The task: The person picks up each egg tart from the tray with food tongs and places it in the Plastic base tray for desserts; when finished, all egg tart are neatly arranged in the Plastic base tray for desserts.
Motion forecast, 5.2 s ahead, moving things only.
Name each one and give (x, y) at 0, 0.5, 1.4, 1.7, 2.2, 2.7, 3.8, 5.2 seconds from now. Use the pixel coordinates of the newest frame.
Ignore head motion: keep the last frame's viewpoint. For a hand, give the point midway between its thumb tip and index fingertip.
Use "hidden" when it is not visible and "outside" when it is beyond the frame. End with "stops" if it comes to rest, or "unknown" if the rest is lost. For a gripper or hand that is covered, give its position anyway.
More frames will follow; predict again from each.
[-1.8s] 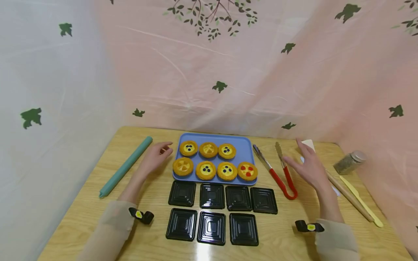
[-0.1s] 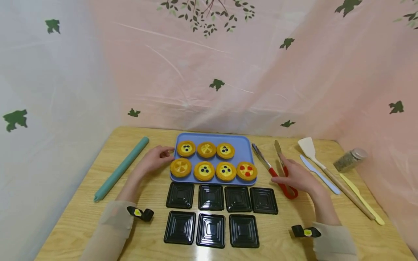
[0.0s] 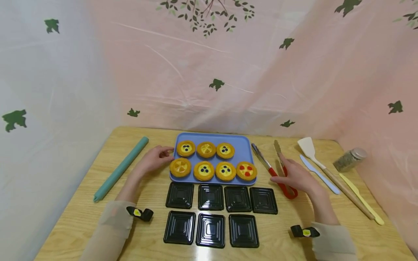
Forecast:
metal food tongs with red handles: (277, 171) (277, 171) (285, 165) (286, 162) (287, 148) (281, 158) (276, 165) (277, 166)
right hand: (274, 166) (275, 165) (288, 162) (289, 159) (290, 152) (283, 160) (278, 166) (278, 168)

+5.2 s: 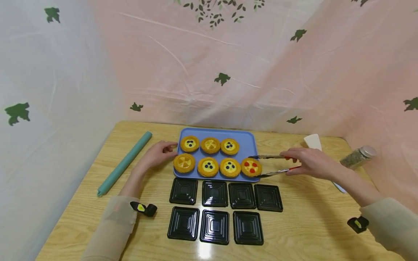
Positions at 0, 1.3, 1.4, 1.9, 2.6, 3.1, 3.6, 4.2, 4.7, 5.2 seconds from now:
metal food tongs with red handles: (283, 164) (286, 160) (285, 160) (250, 166) (223, 179) (219, 181) stops
egg tart with red strawberries: (251, 167) (253, 160) (250, 159) (214, 166) (187, 183) (184, 186) stops
right hand: (284, 166) (287, 162) (285, 163) (250, 169) (220, 181) (217, 183) stops

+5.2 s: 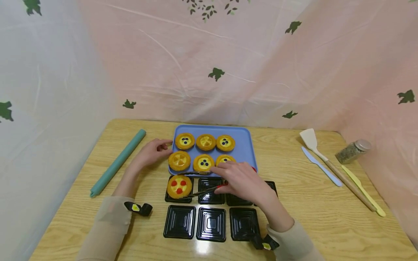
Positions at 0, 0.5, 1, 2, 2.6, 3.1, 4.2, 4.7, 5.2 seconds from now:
metal food tongs with red handles: (215, 181) (217, 179) (223, 170) (213, 128) (209, 132) (209, 132) (211, 130) (224, 132) (243, 162)
egg tart with blueberries: (185, 141) (185, 141) (185, 141) (185, 141) (185, 141) (185, 143) (186, 140) (193, 140) (207, 167)
right hand: (212, 182) (214, 182) (222, 171) (217, 133) (211, 134) (212, 135) (215, 135) (229, 138) (244, 164)

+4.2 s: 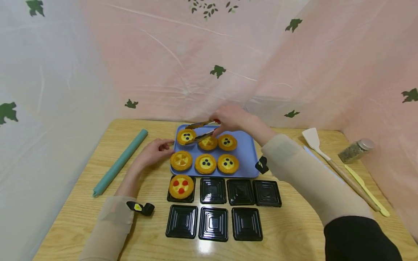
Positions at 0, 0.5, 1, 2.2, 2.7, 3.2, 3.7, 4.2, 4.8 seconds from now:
metal food tongs with red handles: (212, 128) (224, 129) (242, 159) (251, 181) (250, 182) (249, 182) (250, 182) (249, 181) (236, 154)
egg tart with blueberries: (187, 137) (194, 137) (207, 163) (215, 187) stops
right hand: (216, 132) (228, 135) (243, 160) (250, 184) (249, 184) (248, 185) (249, 184) (249, 183) (237, 158)

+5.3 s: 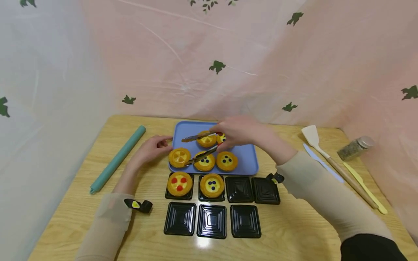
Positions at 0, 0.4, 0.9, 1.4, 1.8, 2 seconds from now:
right hand: (215, 145) (206, 146) (207, 147) (210, 147) (208, 146) (208, 144)

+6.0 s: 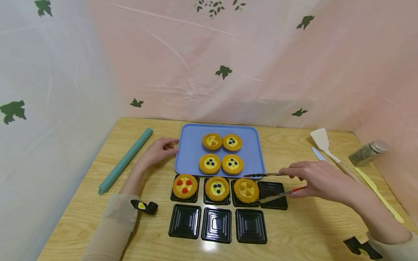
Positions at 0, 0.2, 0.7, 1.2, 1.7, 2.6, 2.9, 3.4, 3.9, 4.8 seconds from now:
metal food tongs with red handles: (285, 183) (287, 180) (277, 150) (255, 142) (245, 140) (237, 138) stops
right hand: (284, 186) (286, 183) (277, 154) (258, 147) (250, 148) (241, 142) stops

